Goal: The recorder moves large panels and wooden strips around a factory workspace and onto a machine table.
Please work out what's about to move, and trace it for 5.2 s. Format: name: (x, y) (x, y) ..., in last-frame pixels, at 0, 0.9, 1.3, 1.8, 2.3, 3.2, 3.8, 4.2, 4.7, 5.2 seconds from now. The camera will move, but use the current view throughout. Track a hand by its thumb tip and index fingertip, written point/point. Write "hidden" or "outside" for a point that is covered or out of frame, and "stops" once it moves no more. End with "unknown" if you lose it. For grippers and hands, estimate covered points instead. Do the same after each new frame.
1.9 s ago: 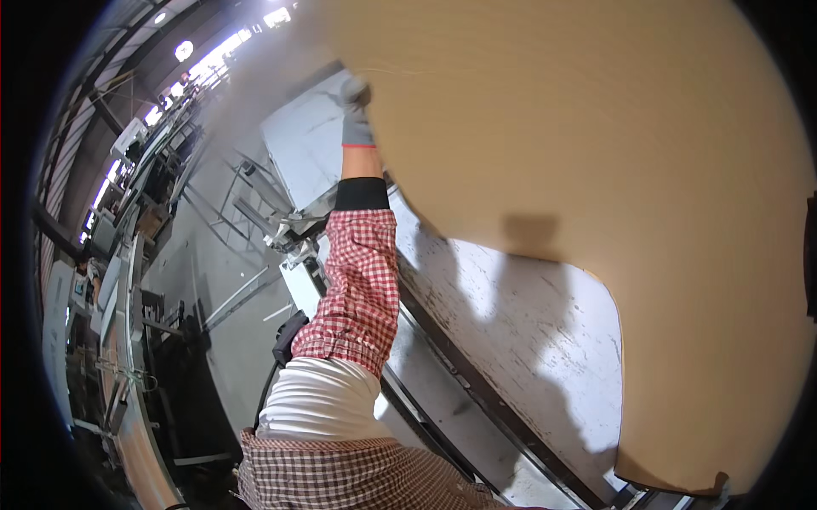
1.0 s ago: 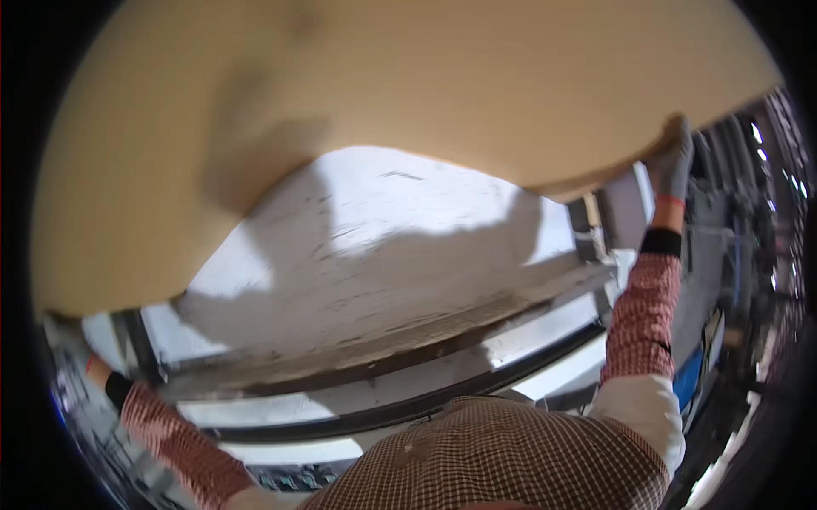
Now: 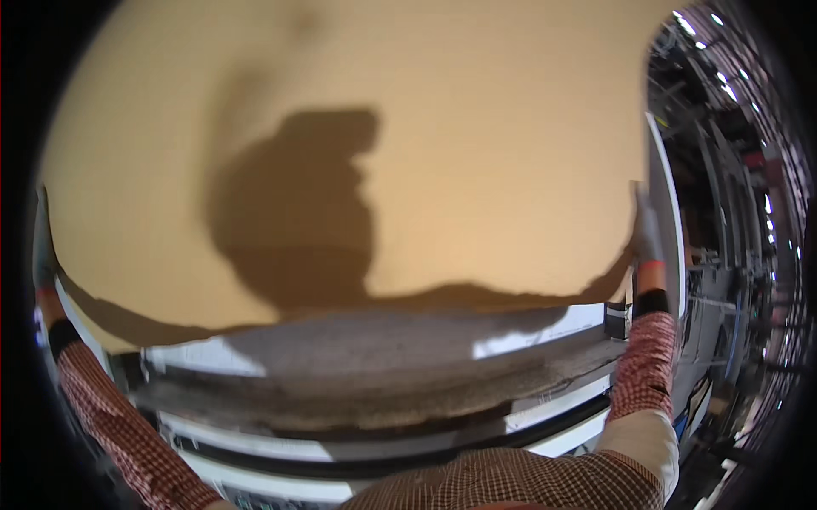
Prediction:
large tan sheet stack: (357, 147) (381, 164) (392, 166) (406, 194) (384, 211) (322, 176) stops
left hand: (66, 180)/(66, 163) (125, 248)/(132, 245) (123, 250)/(123, 251) (138, 316)/(135, 309) (169, 352)/(165, 342) outside outside (182, 461)/(188, 463) (126, 348)/(118, 333) (126, 343)/(119, 326)
right hand: (642, 187)/(632, 185) (595, 257)/(600, 259) (581, 268)/(588, 240) (586, 265)/(603, 240) (580, 256)/(598, 233) outside (308, 503)/(291, 487) (310, 507)/(314, 494) (303, 500)/(324, 499) (319, 503)/(333, 499)

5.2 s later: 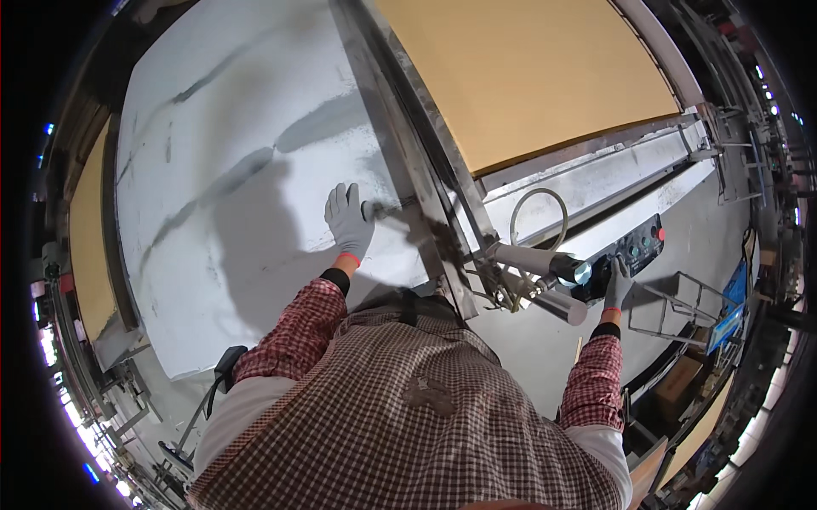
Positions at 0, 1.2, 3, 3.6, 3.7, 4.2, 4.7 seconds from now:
long dark metal bar: (382, 121) (357, 74) (379, 92) (383, 63) (370, 62) stops
left hand: (367, 203)/(354, 184) (410, 112)/(367, 94) (424, 175)/(422, 170) (408, 188)/(408, 178) (399, 198)/(396, 184) (338, 279)/(326, 275) (334, 268)/(319, 260)
right hand: (615, 259)/(617, 255) (474, 306)/(477, 300) (580, 288)/(594, 274) (571, 293)/(581, 278) (570, 293)/(580, 278) (578, 284)/(584, 273) (564, 293)/(580, 279)

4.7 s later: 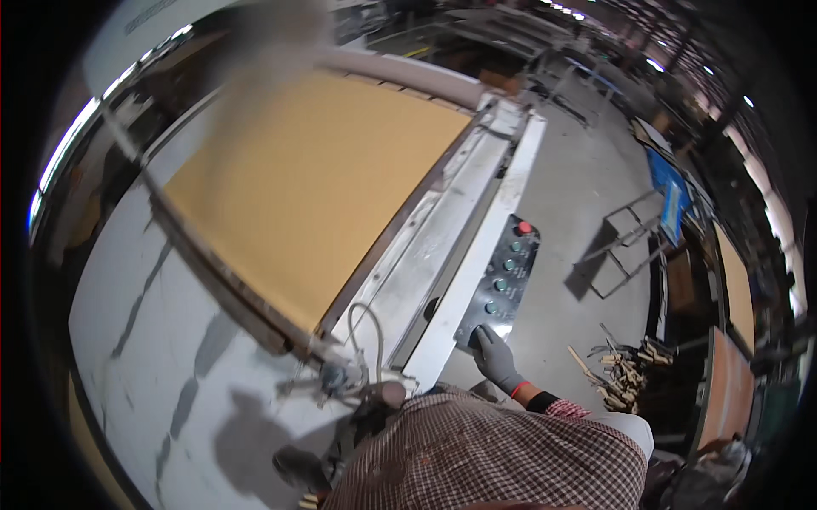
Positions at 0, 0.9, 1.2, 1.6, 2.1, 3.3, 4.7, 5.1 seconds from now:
left hand: (294, 447)/(278, 447) (295, 438)/(286, 439) (284, 446)/(276, 444) (290, 447)/(276, 444) (277, 442)/(265, 440) (278, 449)/(271, 447) (276, 425)/(263, 419) (279, 368)/(265, 376)
right hand: (476, 351)/(479, 330) (428, 304)/(426, 285) (328, 261)/(328, 250) (337, 259)/(336, 251) (332, 257)/(331, 249) (340, 250)/(337, 245) (334, 256)/(335, 246) (337, 260)/(339, 250)

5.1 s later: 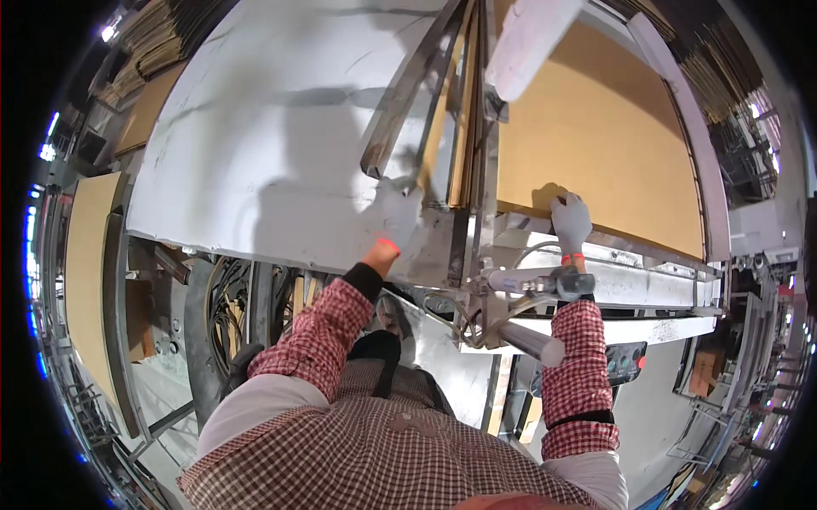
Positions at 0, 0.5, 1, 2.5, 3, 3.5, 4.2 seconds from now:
bundle of thin tan and black offcuts: (452, 108) (456, 112) (453, 82) (261, 118) (213, 184) (148, 243) (194, 196)
left hand: (415, 187)/(396, 176) (463, 151)/(459, 159) (425, 102)/(429, 109) (264, 192)/(230, 163) (240, 290)/(216, 260) (177, 357)/(168, 329) (165, 408)/(170, 408)
right hand: (557, 197)/(562, 195) (549, 196)/(553, 196) (553, 202)/(557, 201) (565, 357)/(574, 349) (251, 273)/(246, 275) (173, 279)/(175, 278) (193, 226)/(199, 218)

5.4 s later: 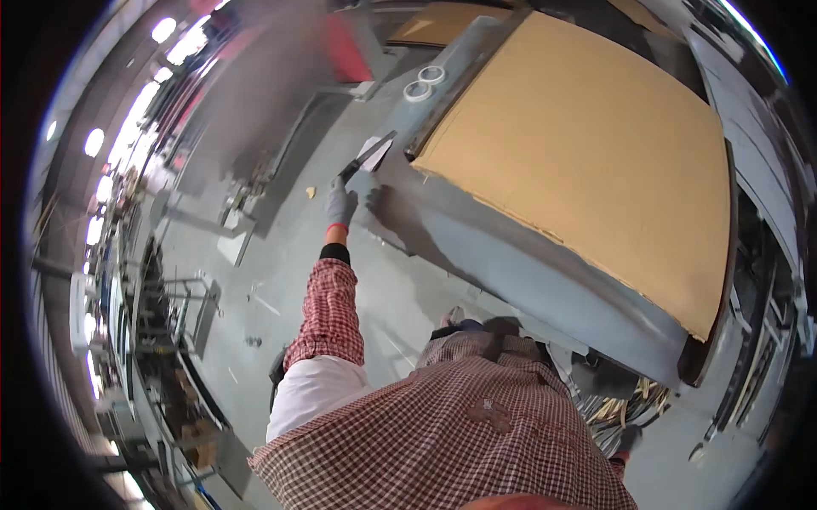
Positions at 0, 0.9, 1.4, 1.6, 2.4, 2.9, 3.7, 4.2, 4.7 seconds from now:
long knife with black handle: (361, 159) (435, 178) (581, 259) (574, 268) (654, 348) (664, 338) (655, 333) (647, 324) (631, 363)
long dark metal bar: (730, 268) (730, 268) (734, 263) (729, 233) (743, 261) stops
left hand: (354, 191)/(339, 175) (479, 209)/(482, 207) (660, 316)/(656, 321) (675, 321)/(670, 327) (683, 331)/(676, 325) (708, 288)/(715, 264) (704, 285)/(711, 261) stops
right hand: (634, 424)/(632, 424) (655, 413)/(661, 411) (687, 357)/(700, 340) (701, 312)/(712, 292) (699, 359)/(693, 356) (693, 353)/(692, 356) (689, 340)/(686, 338) (681, 334)/(680, 332) (653, 381)/(656, 377)

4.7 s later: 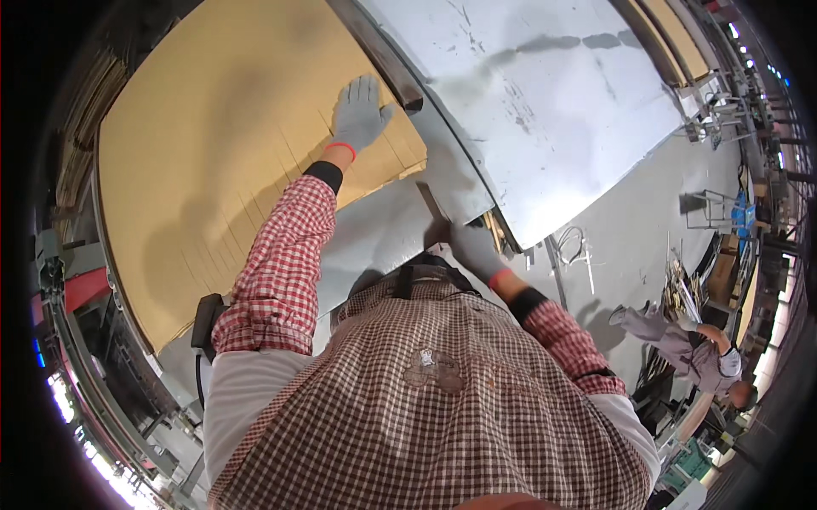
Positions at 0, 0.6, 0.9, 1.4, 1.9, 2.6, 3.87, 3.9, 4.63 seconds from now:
long knife with black handle: (443, 217) (226, 114) (226, 114) (226, 114) (226, 114) (226, 114) hidden hidden hidden
long thick stack of tan strips: hidden (368, 48) (367, 57) (431, 157) (505, 276) (529, 194) (669, 266) (675, 270) (722, 270)
left hand: (390, 104)/(373, 77) (392, 96)/(383, 77) (390, 101)/(381, 83) (411, 134)/(406, 118) (492, 263)/(496, 262) (503, 66)/(489, 71) (702, 168)/(695, 166) (712, 177)/(706, 177) (745, 209)/(743, 206)
right hand: (454, 237)/(456, 227) (414, 120)/(419, 103) (400, 121)/(397, 114) (494, 282)/(492, 267) (559, 414)/(555, 398) (544, 360)/(546, 340) (614, 365)/(620, 357) (618, 366)/(623, 358) (676, 338)/(674, 338)

